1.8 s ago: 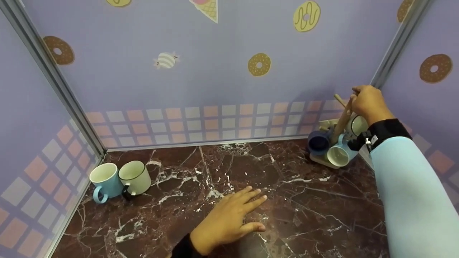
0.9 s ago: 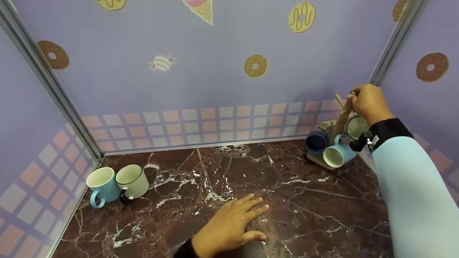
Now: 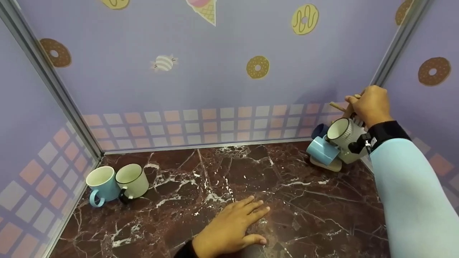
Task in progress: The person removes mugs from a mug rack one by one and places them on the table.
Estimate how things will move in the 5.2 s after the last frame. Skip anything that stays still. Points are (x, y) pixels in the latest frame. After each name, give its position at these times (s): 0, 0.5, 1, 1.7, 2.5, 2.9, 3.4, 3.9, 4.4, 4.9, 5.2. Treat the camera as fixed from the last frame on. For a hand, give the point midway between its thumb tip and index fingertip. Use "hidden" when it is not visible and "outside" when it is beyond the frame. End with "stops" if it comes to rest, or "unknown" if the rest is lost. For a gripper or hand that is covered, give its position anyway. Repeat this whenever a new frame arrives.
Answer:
wooden mug rack: (348, 115) (354, 112) (357, 113) (354, 121) stops
white ribbed mug with black handle: (344, 133) (341, 132) (340, 132) (340, 133) (340, 130) (340, 130) (337, 129) (307, 127) (276, 130) (253, 143) (238, 154)
right hand: (344, 101) (350, 99) (349, 98) (357, 110) (339, 131) (338, 136) (333, 134) (306, 133) (275, 136) (253, 148) (238, 160)

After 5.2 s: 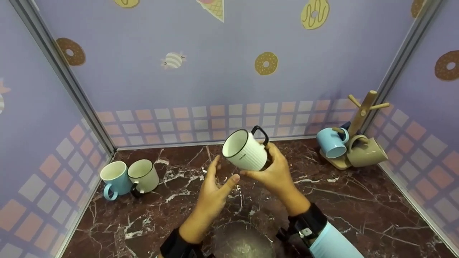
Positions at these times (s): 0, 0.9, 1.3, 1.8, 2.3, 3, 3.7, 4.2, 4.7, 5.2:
white ribbed mug with black handle: (245, 151) (223, 166) (229, 169) (232, 174) (235, 168) (238, 163) (238, 160) (236, 160) (220, 156) (195, 160)
left hand: (227, 161) (216, 158) (222, 161) (224, 166) (225, 164) (215, 164) (224, 172) (225, 173) (211, 166) (188, 166)
right hand: (246, 156) (240, 160) (239, 158) (238, 163) (243, 162) (234, 167) (236, 164) (235, 164) (240, 161) (230, 176)

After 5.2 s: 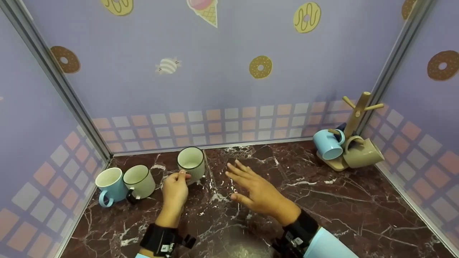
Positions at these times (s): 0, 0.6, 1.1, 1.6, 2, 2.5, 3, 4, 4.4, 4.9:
white ribbed mug with black handle: (191, 164) (175, 172) (168, 176) stops
left hand: (184, 171) (169, 178) (160, 181) (160, 182) (158, 183) (156, 184) (168, 161) (245, 179) (257, 190) (267, 202)
right hand: (226, 180) (219, 189) (217, 197) (218, 196) (218, 195) (219, 193) (232, 178) (274, 147) (304, 118) (352, 93)

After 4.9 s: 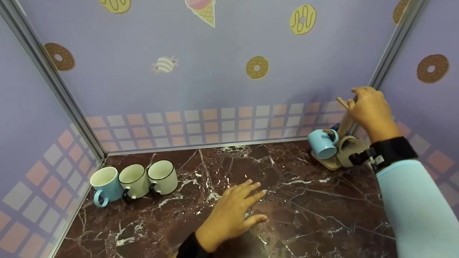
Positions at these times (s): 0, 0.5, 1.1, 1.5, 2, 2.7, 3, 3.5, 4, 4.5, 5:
beige mug: (352, 153) (352, 153) (351, 156) (340, 158) (331, 155) (328, 156) (328, 156) (328, 156) (329, 151) stops
left hand: (264, 200) (270, 209) (271, 212) (271, 214) (274, 219) (275, 220) (274, 219) (278, 228) stops
right hand: (346, 94) (350, 95) (352, 94) (349, 94) (350, 94) (357, 87) (341, 93) (328, 127) (326, 144) stops

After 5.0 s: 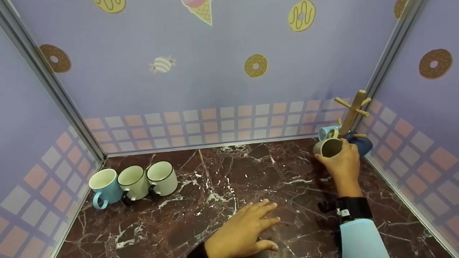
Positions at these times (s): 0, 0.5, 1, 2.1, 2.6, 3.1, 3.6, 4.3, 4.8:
beige mug: (328, 148) (306, 149) (268, 166) (247, 202) (239, 183) (206, 172) (191, 172) stops
left hand: (277, 230) (264, 209) (240, 179) (229, 193) (220, 181) (197, 178) (184, 179) (189, 180) (188, 183)
right hand: (326, 144) (304, 145) (265, 162) (243, 198) (246, 175) (242, 177) (235, 188) (231, 193) (233, 192)

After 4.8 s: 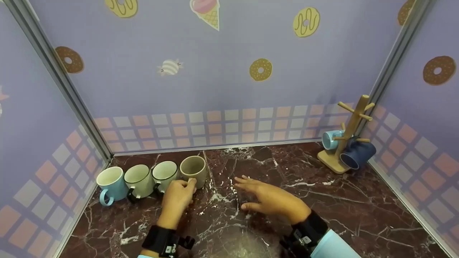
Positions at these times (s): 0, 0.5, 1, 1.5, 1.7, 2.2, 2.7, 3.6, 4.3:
left hand: (192, 183) (187, 165) (229, 168) (255, 190) (263, 197) (274, 213) (272, 212) (274, 218) (274, 219)
right hand: (236, 193) (243, 184) (261, 169) (280, 160) (284, 157) (301, 135) (348, 99) (358, 96) (358, 96)

